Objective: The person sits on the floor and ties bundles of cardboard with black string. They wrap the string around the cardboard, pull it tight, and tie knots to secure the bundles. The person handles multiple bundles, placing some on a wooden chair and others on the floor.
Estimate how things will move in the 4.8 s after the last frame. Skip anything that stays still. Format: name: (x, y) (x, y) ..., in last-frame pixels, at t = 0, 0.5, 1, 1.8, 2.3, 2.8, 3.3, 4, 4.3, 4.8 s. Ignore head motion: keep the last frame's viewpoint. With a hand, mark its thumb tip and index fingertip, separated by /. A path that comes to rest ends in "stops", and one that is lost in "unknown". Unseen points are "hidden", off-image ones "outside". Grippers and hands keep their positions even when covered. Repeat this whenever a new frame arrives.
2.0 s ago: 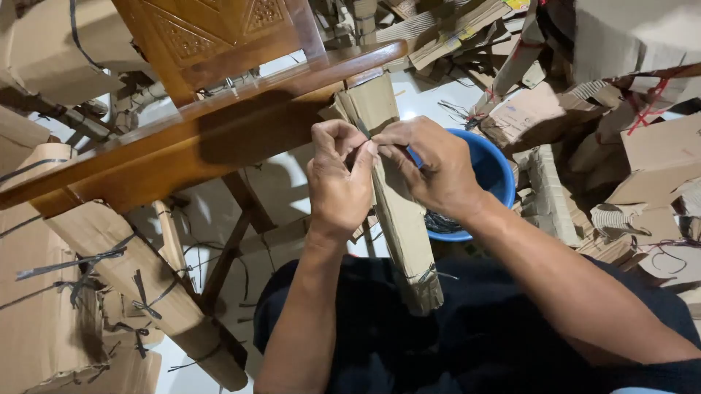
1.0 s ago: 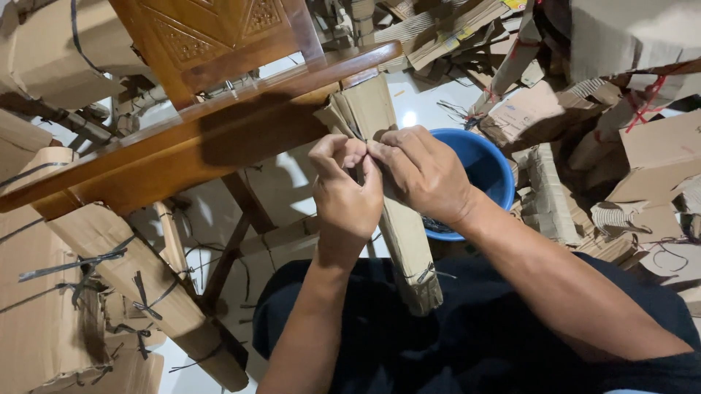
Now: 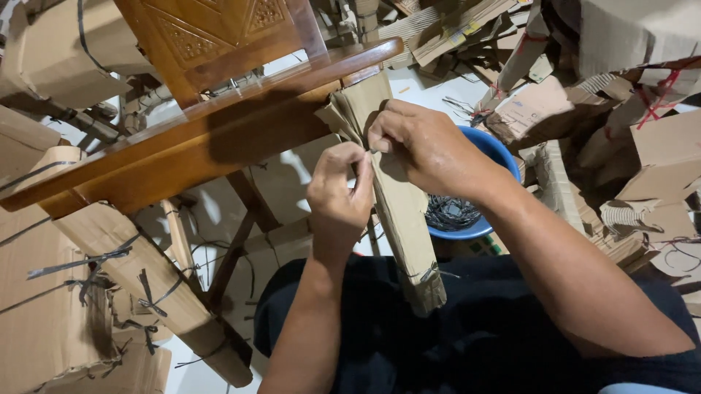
right hand: (383, 153)/(387, 149) (381, 148)/(388, 150) (378, 146)/(387, 150) (375, 143)/(384, 147) (373, 145)/(387, 146) (381, 139)/(395, 142) (385, 134)/(397, 138) (389, 132)/(398, 139) (395, 130)/(401, 140) (397, 132)/(401, 141)

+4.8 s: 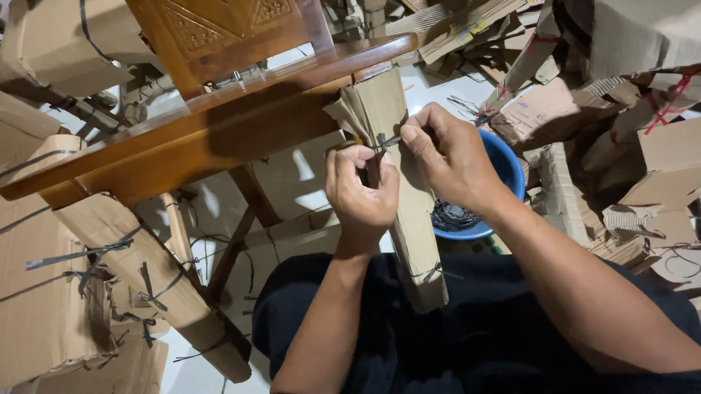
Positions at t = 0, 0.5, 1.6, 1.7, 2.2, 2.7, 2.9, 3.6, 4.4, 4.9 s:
folded cardboard wrap: (409, 197) (409, 197) (400, 194) (401, 191) (403, 180) (400, 180) (396, 179) (392, 184) stops
left hand: (381, 158)/(371, 158) (381, 150)/(370, 156) (398, 214)/(395, 203) (397, 223)/(384, 206) (433, 228)/(397, 207) (428, 230)/(423, 216) (432, 226)/(425, 212) (426, 240)/(408, 228) (435, 243)/(422, 221) (433, 238)/(422, 218)
right hand: (406, 129)/(409, 139) (390, 131)/(394, 140) (410, 199)/(400, 166) (413, 209)/(406, 168) (433, 240)/(419, 224) (429, 235)/(423, 232) (443, 218)/(428, 230) (468, 203)/(467, 206) (469, 187)/(467, 189) (500, 153)/(498, 154)

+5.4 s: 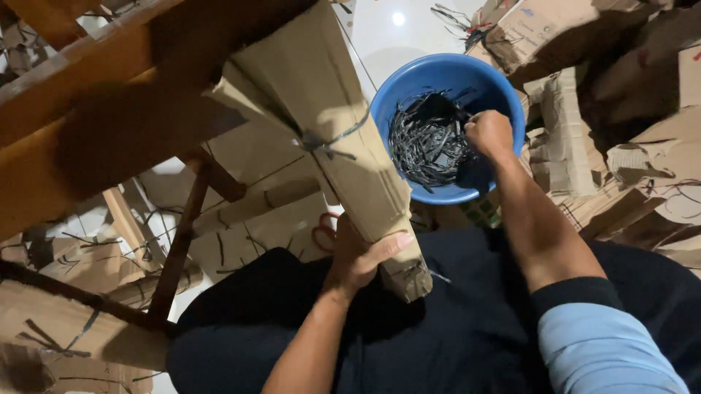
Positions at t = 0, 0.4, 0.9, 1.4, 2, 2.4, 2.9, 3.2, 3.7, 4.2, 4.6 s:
black string: hidden hidden hidden (458, 123) (544, 78) (451, 173) (417, 168) (426, 169) (333, 237) (376, 270) (373, 248)
folded cardboard wrap: (350, 162) (341, 151) (343, 159) (340, 158) (349, 192) (362, 201) (353, 193) stops
left hand: (419, 236)/(404, 207) (418, 234)/(407, 199) (411, 233)/(401, 205) (408, 239)/(400, 204) (402, 236)/(376, 192) (330, 204)/(371, 170) (353, 184)/(352, 184) (350, 211)/(345, 215) (330, 261)/(329, 269) (354, 255)/(361, 251) (382, 254)/(380, 255)
right hand: (467, 127)/(466, 126) (465, 127)/(464, 132) (464, 135)/(461, 136) (456, 126)/(456, 128) (542, 83)/(543, 95) (466, 188)/(462, 188) (429, 204)/(425, 205) (477, 143)/(475, 152) (497, 138)/(492, 151) (377, 314)/(377, 312) (356, 308)/(355, 300)

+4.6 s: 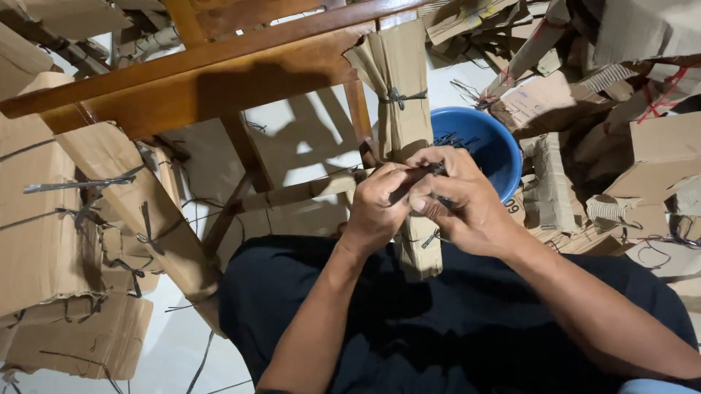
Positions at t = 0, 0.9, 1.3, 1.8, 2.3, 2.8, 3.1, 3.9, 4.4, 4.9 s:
black string: (423, 170) (399, 168) (399, 167) (412, 164) (419, 187) (424, 192) (424, 191) (414, 176) (393, 199) (412, 174)
left hand: (424, 185)/(423, 184) (409, 171)/(399, 151) (404, 169)/(399, 146) (414, 189)/(398, 147) (407, 189)/(410, 181) (431, 193)/(421, 177) (422, 191)/(421, 183) (390, 183)/(396, 191) (383, 189)/(388, 181) (376, 164)/(390, 176)
right hand: (410, 199)/(408, 200) (423, 188)/(429, 183) (416, 184)/(415, 178) (432, 178)/(421, 172) (429, 184)/(437, 197) (425, 186)/(442, 198) (426, 184)/(438, 196) (449, 164)/(459, 176) (397, 206)/(403, 218) (435, 159)/(430, 184)

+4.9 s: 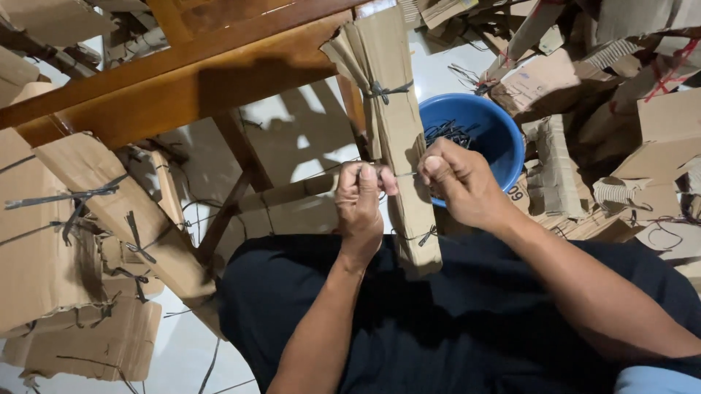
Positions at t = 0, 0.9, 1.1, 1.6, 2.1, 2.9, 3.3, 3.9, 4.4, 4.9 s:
black string: (404, 174) (406, 180) (401, 182) (397, 185) (406, 180) (407, 184) (397, 172) (391, 170) (397, 177) (391, 176)
left hand: (367, 166)/(382, 177) (368, 169)/(383, 183) (368, 167)/(383, 178) (368, 162)/(381, 179) (388, 166)/(387, 176) (407, 183)/(404, 183) (401, 178)/(399, 186) (397, 178)/(395, 184) (395, 177)/(382, 168) (389, 180)/(381, 165)
right hand: (427, 158)/(423, 184) (446, 157)/(438, 186) (408, 188)/(412, 206) (430, 154)/(425, 182) (435, 153)/(435, 184) (410, 176)/(416, 191) (424, 159)/(409, 154) (410, 182)/(417, 185) (414, 185)/(415, 179) (401, 188)/(400, 182)

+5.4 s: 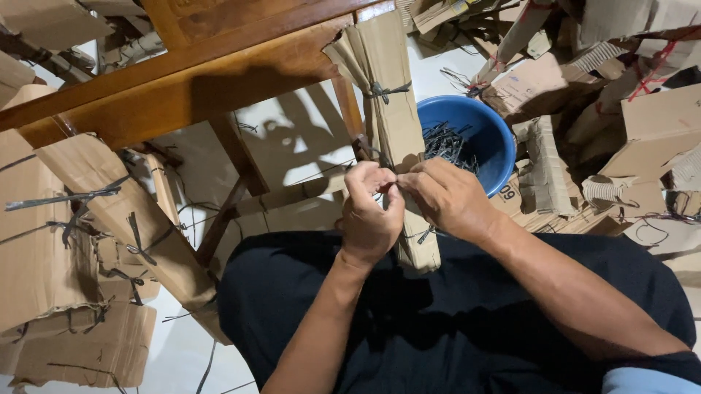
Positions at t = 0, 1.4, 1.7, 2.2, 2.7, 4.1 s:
left hand: (394, 188)/(374, 162) (389, 184)/(388, 176) (387, 182)/(386, 180) (398, 189)/(392, 185) (388, 187)/(392, 185) (366, 181)/(366, 183)
right hand: (401, 181)/(401, 182) (399, 179)/(407, 186) (397, 178)/(405, 186) (396, 178)/(402, 181) (399, 179)/(406, 177) (449, 152)/(454, 148)

